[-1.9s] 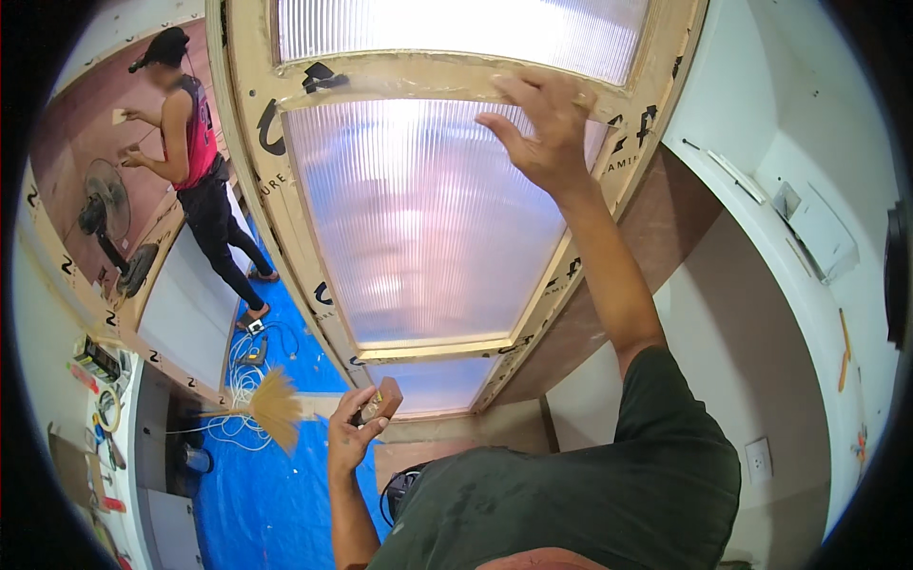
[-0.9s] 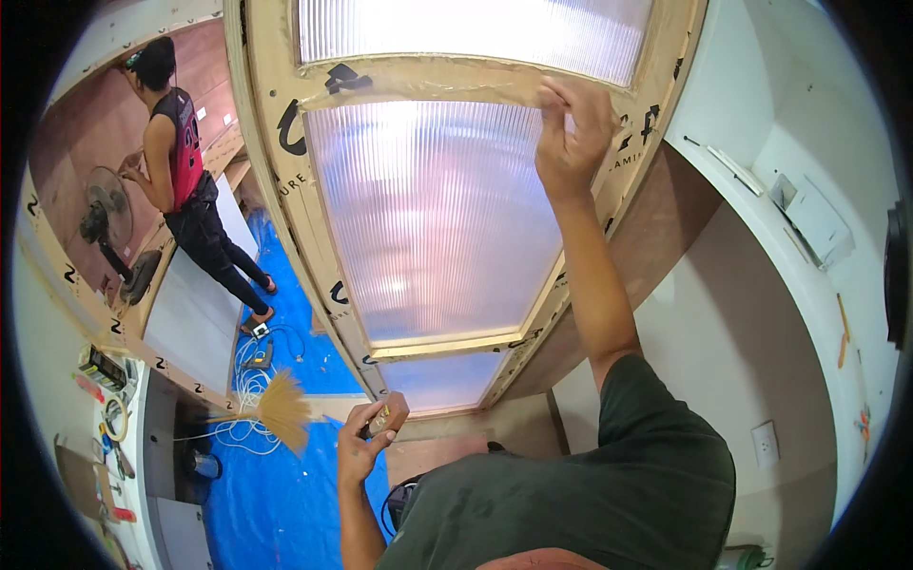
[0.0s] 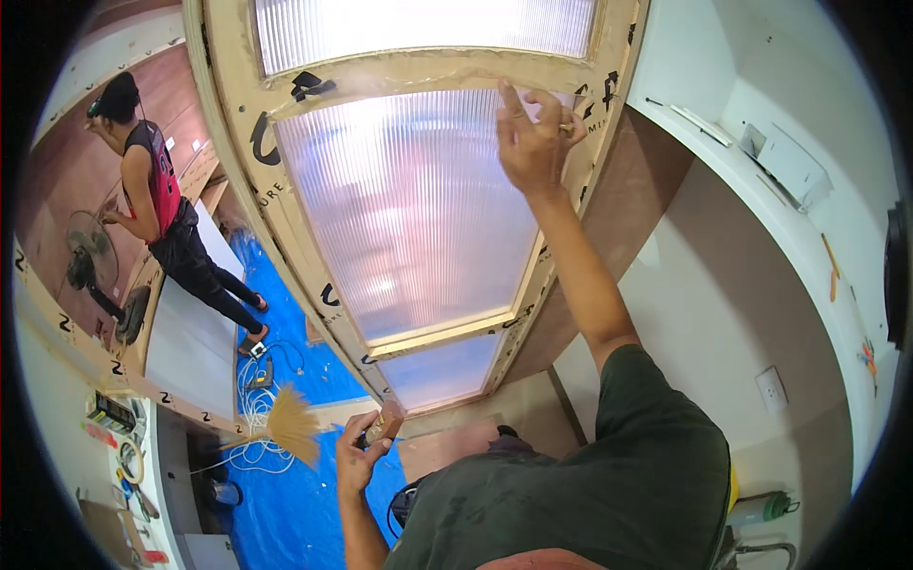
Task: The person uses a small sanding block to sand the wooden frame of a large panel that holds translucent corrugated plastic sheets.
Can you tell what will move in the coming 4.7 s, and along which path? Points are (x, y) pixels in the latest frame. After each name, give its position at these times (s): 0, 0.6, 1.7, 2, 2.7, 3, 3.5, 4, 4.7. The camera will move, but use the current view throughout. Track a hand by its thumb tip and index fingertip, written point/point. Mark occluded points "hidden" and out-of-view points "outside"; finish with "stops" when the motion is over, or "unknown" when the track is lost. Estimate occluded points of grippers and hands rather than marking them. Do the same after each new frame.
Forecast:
small wooden hand plane (sanding block): (384, 423) (369, 422) (386, 411) (386, 412) (378, 409) (349, 357) (314, 269) (326, 313) (333, 327)
left hand: (391, 443)/(377, 414) (374, 430)/(359, 405) (395, 422)/(378, 399) (392, 419)/(378, 397) (386, 413)/(372, 391) (363, 363)/(326, 345) (332, 272)/(288, 265) (295, 341)/(311, 289) (311, 343)/(313, 311)
right hand: (501, 116)/(509, 83) (323, 202)/(329, 155) (288, 84)/(282, 75) (309, 119)/(318, 105) (376, 128)/(353, 102) (386, 125)/(363, 101) (401, 111)/(386, 98) (350, 310)/(310, 278) (336, 324)/(315, 300)

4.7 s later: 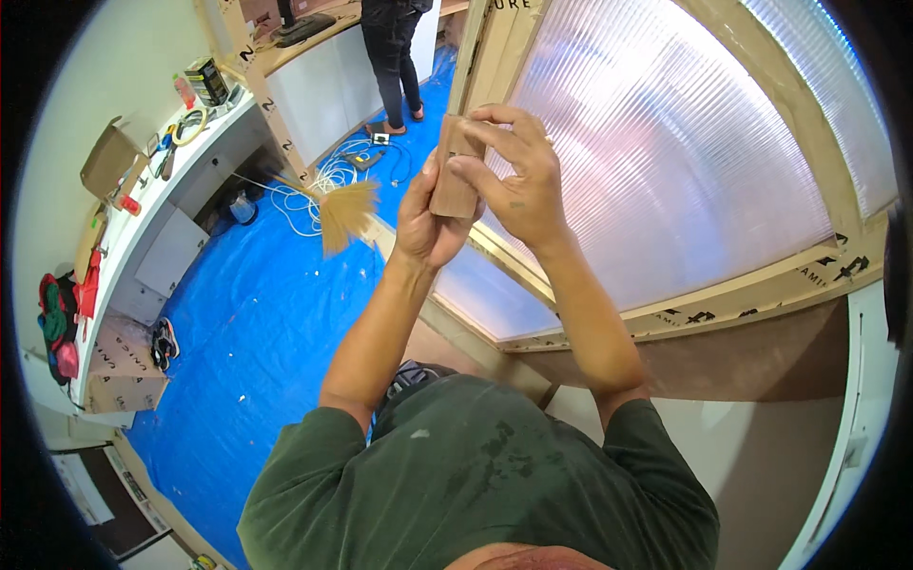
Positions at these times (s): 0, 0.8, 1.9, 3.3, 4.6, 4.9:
small wooden hand plane (sanding block): (456, 167) (442, 178) (432, 180) (532, 10) outside (638, 93)
left hand: (424, 160)/(454, 138) (398, 174)/(450, 158) (397, 174)/(445, 162) (545, 34)/outside (523, 16)/outside (666, 101)/(629, 86)
right hand: (462, 166)/(467, 126) (492, 116)/(506, 95) (528, 188)/(531, 168) (791, 313)/(802, 299) (782, 306)/(791, 297) (653, 200)/(673, 140)

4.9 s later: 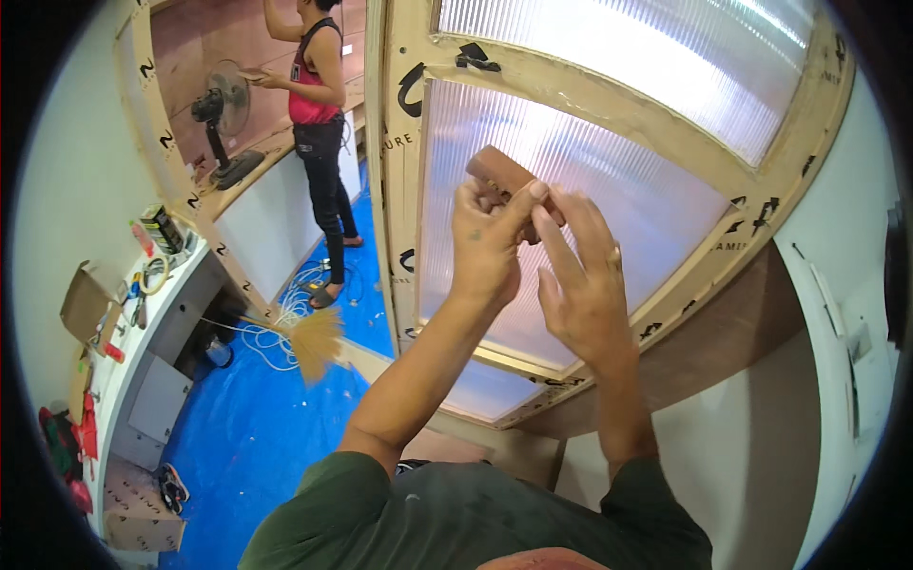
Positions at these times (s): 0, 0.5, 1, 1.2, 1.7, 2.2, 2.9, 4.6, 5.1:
small wooden hand plane (sanding block): (511, 182) (562, 136) (551, 127) (551, 123) (542, 115) (500, 95) (457, 84) (425, 76) (413, 103)
left hand: (532, 182)/(505, 177) (542, 149)/(517, 133) (516, 135)/(523, 86) (514, 131)/(527, 84) (501, 122)/(518, 75) (465, 108)/(478, 61) (430, 102)/(430, 53) (426, 107)/(394, 82) (430, 136)/(393, 127)
right hand: (552, 263)/(544, 214) (575, 178)/(583, 114) (570, 166)/(575, 109) (569, 160)/(576, 106) (560, 151)/(568, 101) (531, 135)/(528, 80) (490, 112)/(477, 69) (455, 67)/(416, 38) (415, 72)/(391, 70)

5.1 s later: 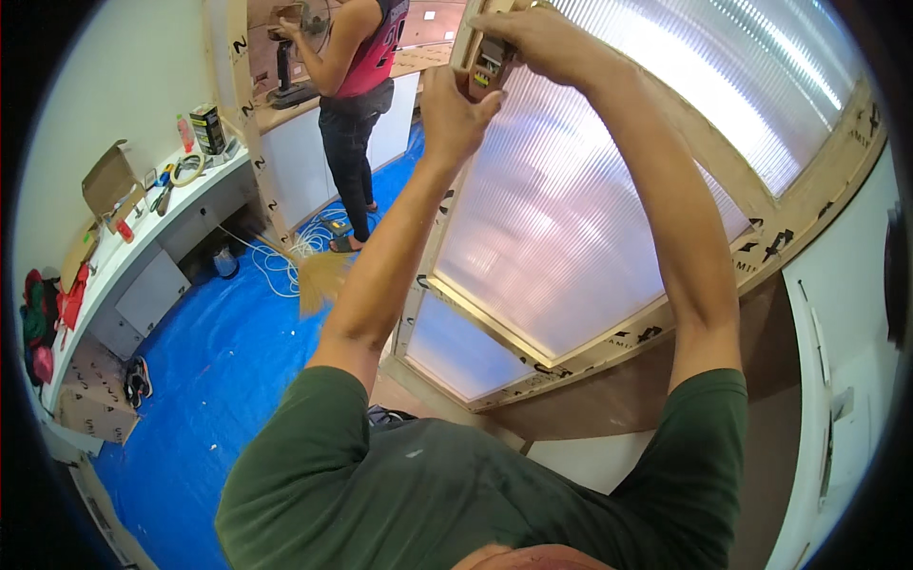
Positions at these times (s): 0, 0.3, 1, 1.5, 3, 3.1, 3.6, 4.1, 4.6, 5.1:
small wooden hand plane (sanding block): (489, 61) (478, 86) (437, 230) (378, 360) (347, 366) (348, 367) (343, 365) (358, 350) (468, 168) (519, 181)
left hand: (495, 95)/(465, 79) (490, 115)/(459, 99) (449, 245)/(429, 232) (378, 376)/(377, 367) (338, 382)/(341, 371) (338, 380)/(341, 369) (332, 379)/(337, 370) (347, 363)/(348, 351) (434, 174)/(441, 138) (491, 186)/(513, 146)
right hand: (500, 35)/(479, 29) (496, 57)/(477, 55) (457, 212)/(445, 209) (478, 138)/(498, 134) (525, 71)/(539, 70) (520, 64)/(540, 54) (523, 88)/(546, 59) (572, 105)/(589, 79) (586, 117)/(608, 97) (510, 216)/(552, 169)

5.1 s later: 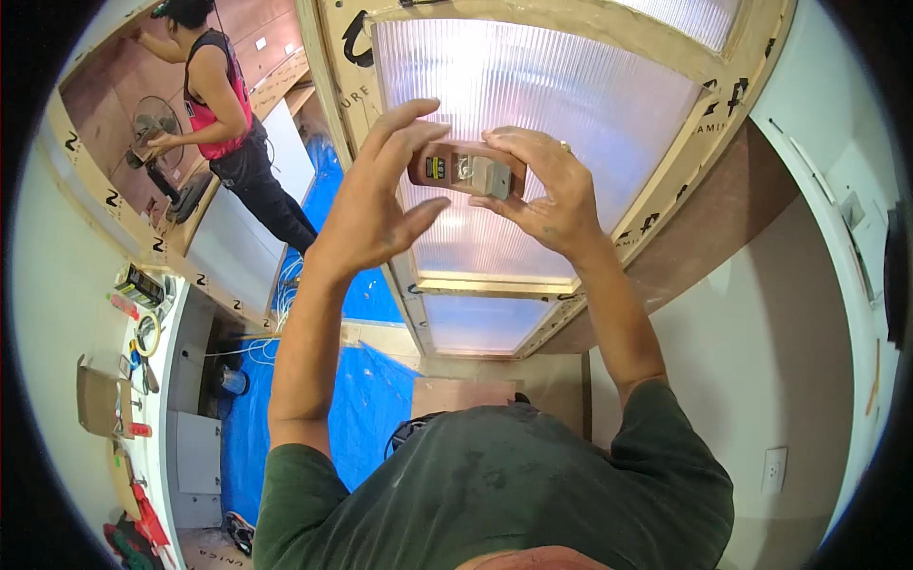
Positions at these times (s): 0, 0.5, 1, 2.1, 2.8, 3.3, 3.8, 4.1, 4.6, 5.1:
small wooden hand plane (sanding block): (466, 170) (471, 173) (469, 121) (448, 24) (413, 22) (399, 23) (384, 23) (370, 24) (363, 42) (362, 54)
left hand: (440, 189)/(441, 140) (432, 164)/(433, 158) (338, 219)/(321, 169) (414, 45)/outside (381, 47)/outside (364, 50)/outside (358, 53)/(354, 3) (353, 56)/(342, 8) (368, 75)/(334, 38) (374, 86)/(336, 62)
right hand: (476, 207)/(494, 139) (477, 203)/(497, 148) (475, 156)/(499, 93) (464, 55)/(480, 3) (437, 46)/outside (420, 45)/outside (413, 39)/outside (401, 36)/outside (399, 19)/outside (385, 26)/(354, 7)

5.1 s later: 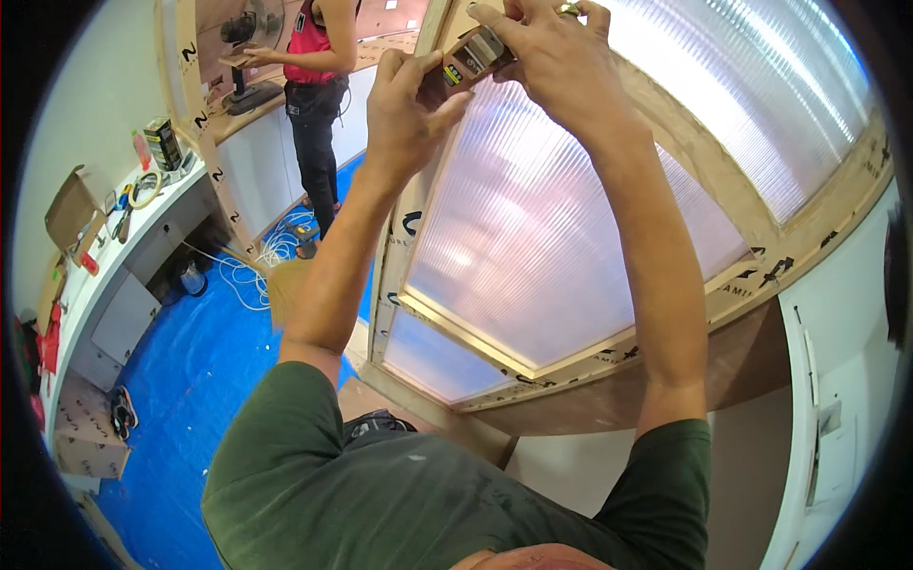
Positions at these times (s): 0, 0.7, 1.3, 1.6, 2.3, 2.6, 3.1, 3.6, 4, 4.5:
small wooden hand plane (sanding block): (468, 61) (441, 137) (420, 226) (395, 303) (364, 346) (358, 343) (354, 349) (346, 342) (380, 306) (425, 287)
left hand: (462, 96)/(441, 55) (448, 168)/(421, 140) (427, 242)/(407, 222) (406, 326)/(387, 310) (367, 368)/(354, 347) (357, 363)/(345, 345) (353, 370)/(343, 351) (345, 362)/(336, 345) (370, 311)/(367, 279) (402, 273)/(419, 240)
right hand: (502, 47)/(486, 15) (466, 125)/(438, 100) (441, 213)/(422, 200) (523, 119)/(516, 113) (547, 77)/(518, 57) (537, 91)/(506, 55) (529, 114)/(503, 73) (540, 107)/(530, 63) (431, 216)/(448, 193) (426, 286)/(437, 239)

